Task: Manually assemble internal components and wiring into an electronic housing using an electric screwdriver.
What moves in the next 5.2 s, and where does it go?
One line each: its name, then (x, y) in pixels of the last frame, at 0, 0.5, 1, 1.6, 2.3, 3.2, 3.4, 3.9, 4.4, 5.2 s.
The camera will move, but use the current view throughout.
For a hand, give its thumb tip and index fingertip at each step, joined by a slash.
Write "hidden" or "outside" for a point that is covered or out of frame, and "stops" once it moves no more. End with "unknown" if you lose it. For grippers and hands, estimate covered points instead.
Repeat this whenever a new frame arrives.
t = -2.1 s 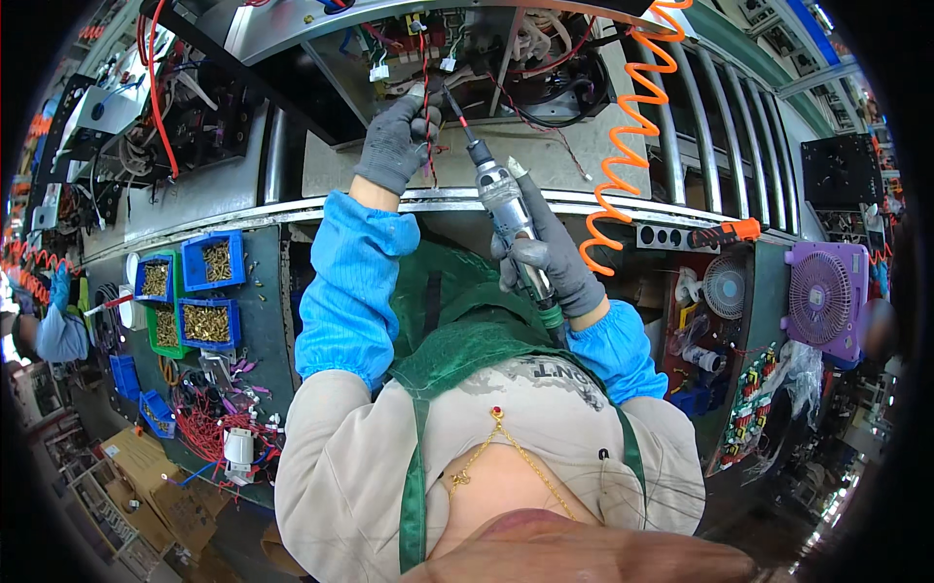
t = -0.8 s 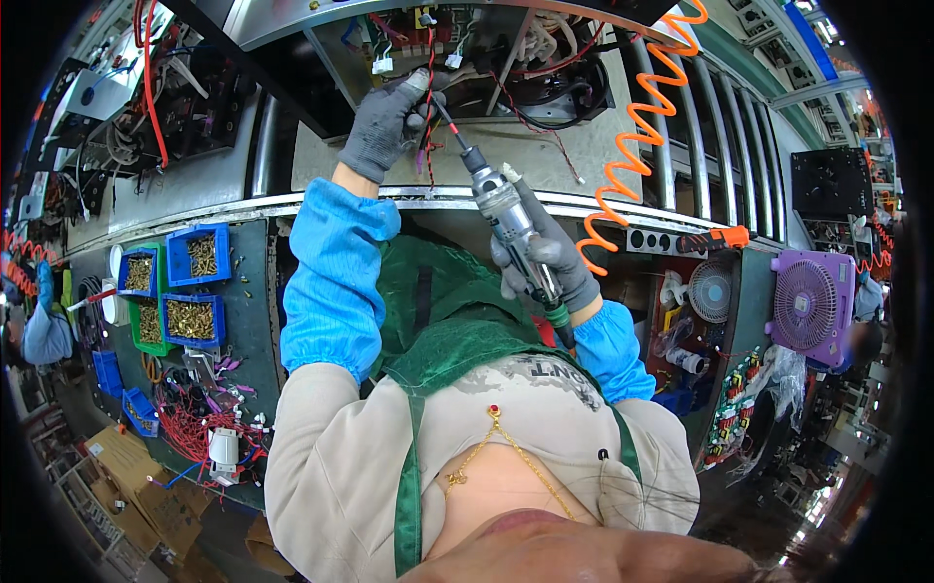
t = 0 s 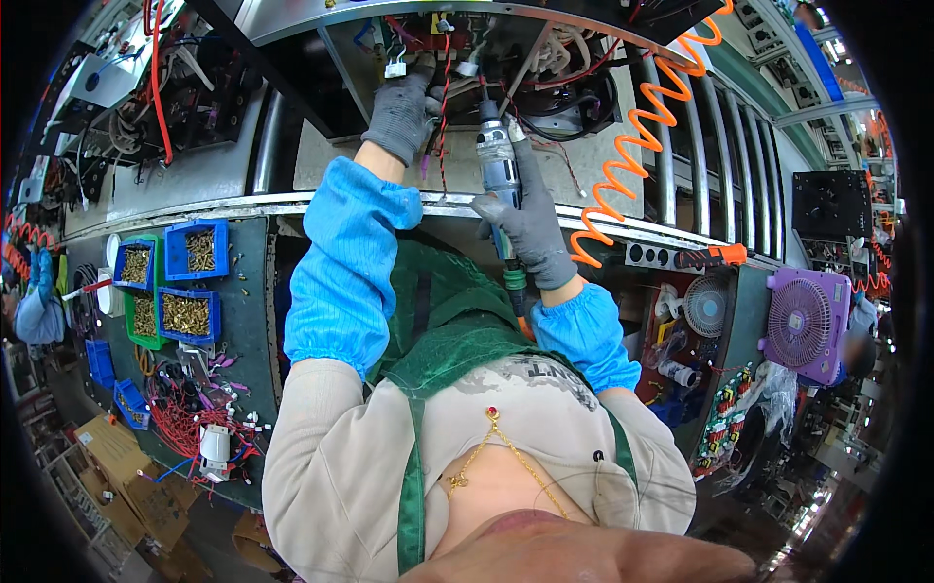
silver power screwdriver: (501, 176) (496, 171) (511, 211) (532, 230) (525, 233) (557, 224) (546, 213) (543, 196) (527, 179) (487, 186)
left hand: (433, 85)/(436, 83) (435, 101)/(442, 89) (443, 103)/(446, 99) (448, 91)/(459, 95) (458, 70)/(453, 102) (473, 72)/(462, 69) (475, 76)/(466, 79) (466, 81)/(459, 74) (457, 77)/(455, 95) (465, 79)/(458, 100)
right hand: (483, 204)/(516, 132) (489, 187)/(513, 126) (509, 247)/(524, 164) (536, 274)/(540, 186) (528, 276)/(527, 192) (578, 261)/(554, 185) (567, 242)/(543, 174) (567, 222)/(537, 160) (539, 197)/(524, 136) (465, 210)/(487, 149)

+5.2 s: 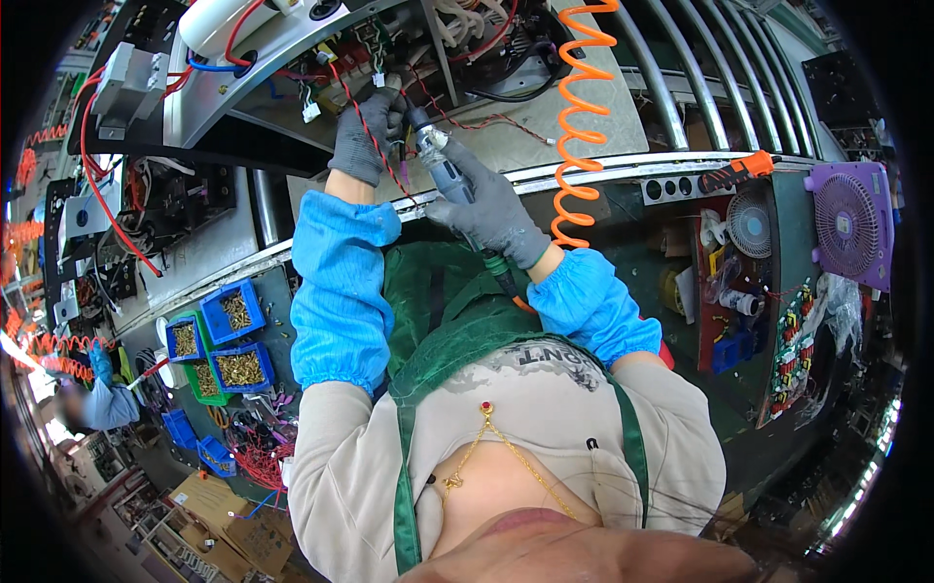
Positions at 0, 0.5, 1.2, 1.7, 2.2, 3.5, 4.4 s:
silver power screwdriver: (451, 179) (447, 178) (448, 172) (449, 179) (439, 173) (423, 177) (427, 176)
left hand: (395, 82)/(397, 104) (388, 107)/(388, 111) (387, 94)/(399, 103) (365, 93)/(374, 106) (357, 112)/(358, 109) (342, 167)/(354, 157) (353, 170)/(362, 163)
right hand: (435, 212)/(441, 142) (442, 204)/(437, 135) (435, 208)/(444, 144) (452, 212)/(439, 154) (428, 209)/(431, 140) (412, 200)/(428, 132) (416, 199)/(431, 127)

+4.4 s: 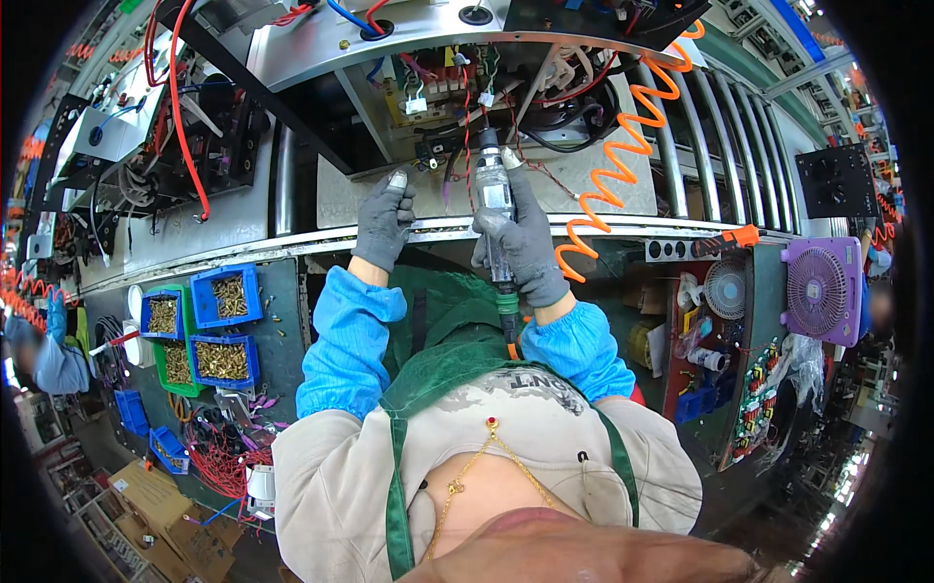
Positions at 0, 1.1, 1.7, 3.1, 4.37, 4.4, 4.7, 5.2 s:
silver power screwdriver: (495, 200) (534, 237) (503, 263) (492, 218) (469, 210) (469, 210) (465, 210) (449, 219)
left hand: (400, 177)/(407, 173) (397, 144)/(404, 147) (400, 139)/(420, 140) (439, 107)/(434, 99) (445, 122)/(436, 120) (442, 122)/(434, 120) (450, 124)/(445, 117) (448, 104)/(445, 100)
right hand: (484, 218)/(504, 156) (527, 277)/(547, 190) (507, 303)/(496, 220) (497, 252)/(504, 172) (482, 218)/(476, 152) (482, 220)/(474, 153) (474, 229)/(478, 162) (460, 237)/(472, 169)

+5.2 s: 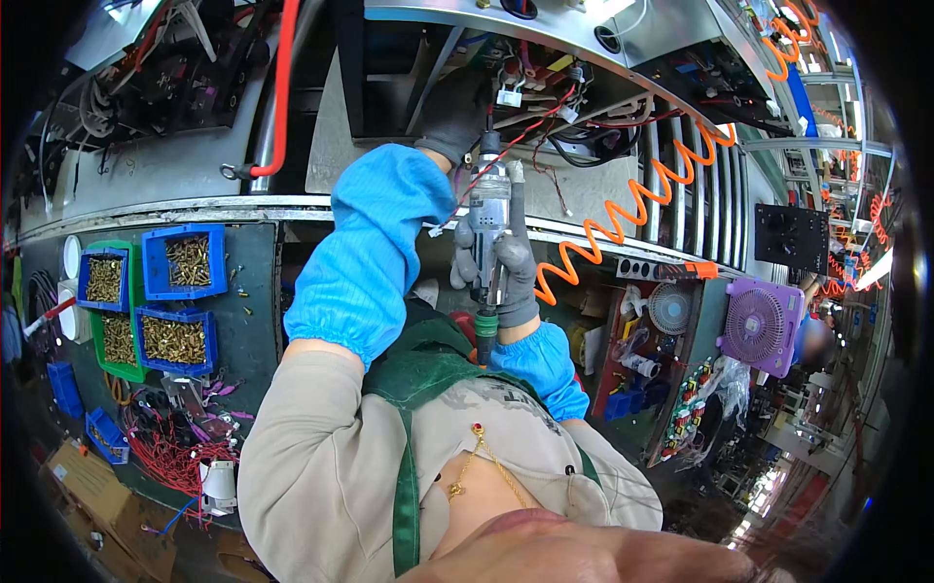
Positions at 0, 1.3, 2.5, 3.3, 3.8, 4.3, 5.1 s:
silver power screwdriver: (489, 219) (491, 212) (525, 279) (524, 276) (545, 258) (535, 259) (535, 237)
left hand: (488, 91)/(485, 86) (491, 90)/(483, 92) (441, 114)/(456, 118) (466, 109)/(464, 134) (453, 69)/(440, 71) (462, 84)/(457, 102) (454, 73)/(445, 86)
right hand: (511, 246)/(514, 171) (499, 234)/(516, 166) (526, 317)/(528, 226) (537, 321)/(518, 226) (557, 300)/(547, 209) (558, 303)/(537, 209) (569, 276)/(541, 189)

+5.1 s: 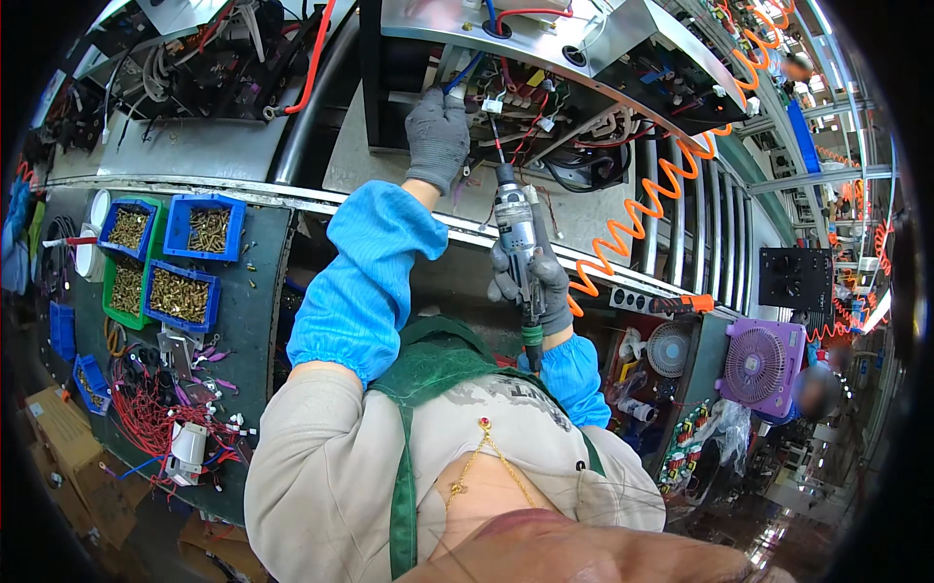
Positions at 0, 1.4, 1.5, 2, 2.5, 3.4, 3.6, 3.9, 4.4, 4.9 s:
silver power screwdriver: (517, 233) (519, 217) (520, 219) (527, 221) (515, 208) (499, 205) (491, 203) (491, 201) (489, 199) (499, 271)
left hand: (457, 91)/(450, 104) (470, 86)/(463, 87) (474, 83)/(467, 82) (477, 83)/(468, 80) (476, 84)/(468, 82) (468, 125)/(465, 127) (469, 127)/(464, 128) (467, 128)/(473, 90) (473, 136)/(471, 133) (442, 132)/(454, 136)
right hand: (543, 265)/(527, 196) (541, 246)/(529, 184) (541, 249)/(534, 186) (546, 253)/(539, 185) (521, 233)/(526, 173) (515, 234)/(507, 176) (504, 230)/(513, 170) (500, 223)/(515, 165) (504, 224)/(512, 170) (502, 314)/(508, 227)

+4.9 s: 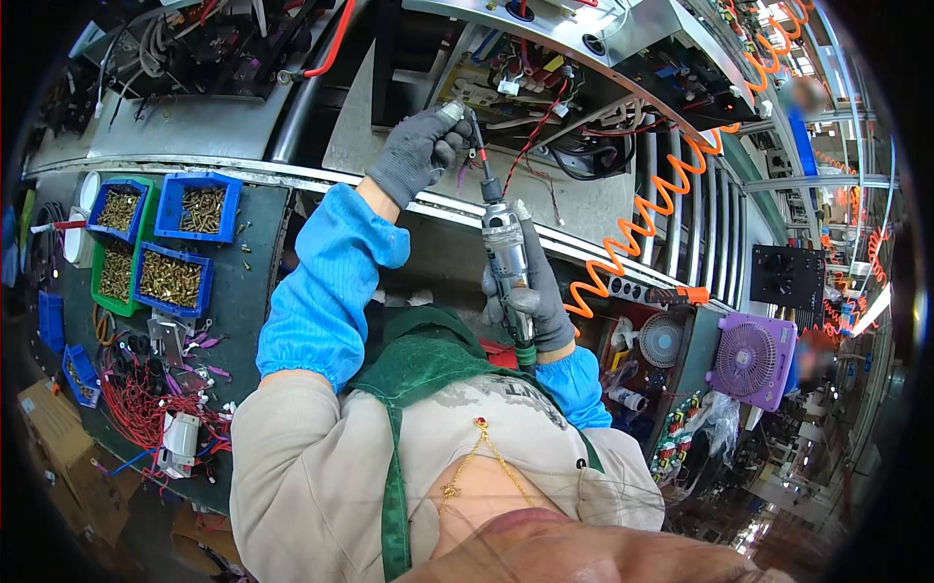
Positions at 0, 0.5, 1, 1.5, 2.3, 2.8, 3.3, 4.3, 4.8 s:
silver power screwdriver: (506, 254) (506, 252) (508, 255) (521, 252) (554, 257) (522, 247) (502, 222) (465, 183) (500, 186)
short thick red wire: (524, 57) (524, 57) (524, 57) (524, 57) (503, 48) (491, 43) (493, 41) (510, 50) hidden
left hand: (451, 112)/(462, 117) (454, 103)/(470, 110) (470, 90)/(480, 113) (497, 91)/(497, 109) (509, 47)/(501, 64) (475, 59)/(462, 58) (494, 57)/(469, 68) (502, 43)/(478, 66) (486, 63)/(516, 48)
right hand: (511, 298)/(516, 210) (507, 298)/(515, 207) (514, 301)/(516, 212) (531, 297)/(529, 209) (572, 315)/(560, 216) (539, 291)/(531, 207) (509, 265)/(511, 187) (440, 211)/(492, 148) (501, 211)/(524, 147)

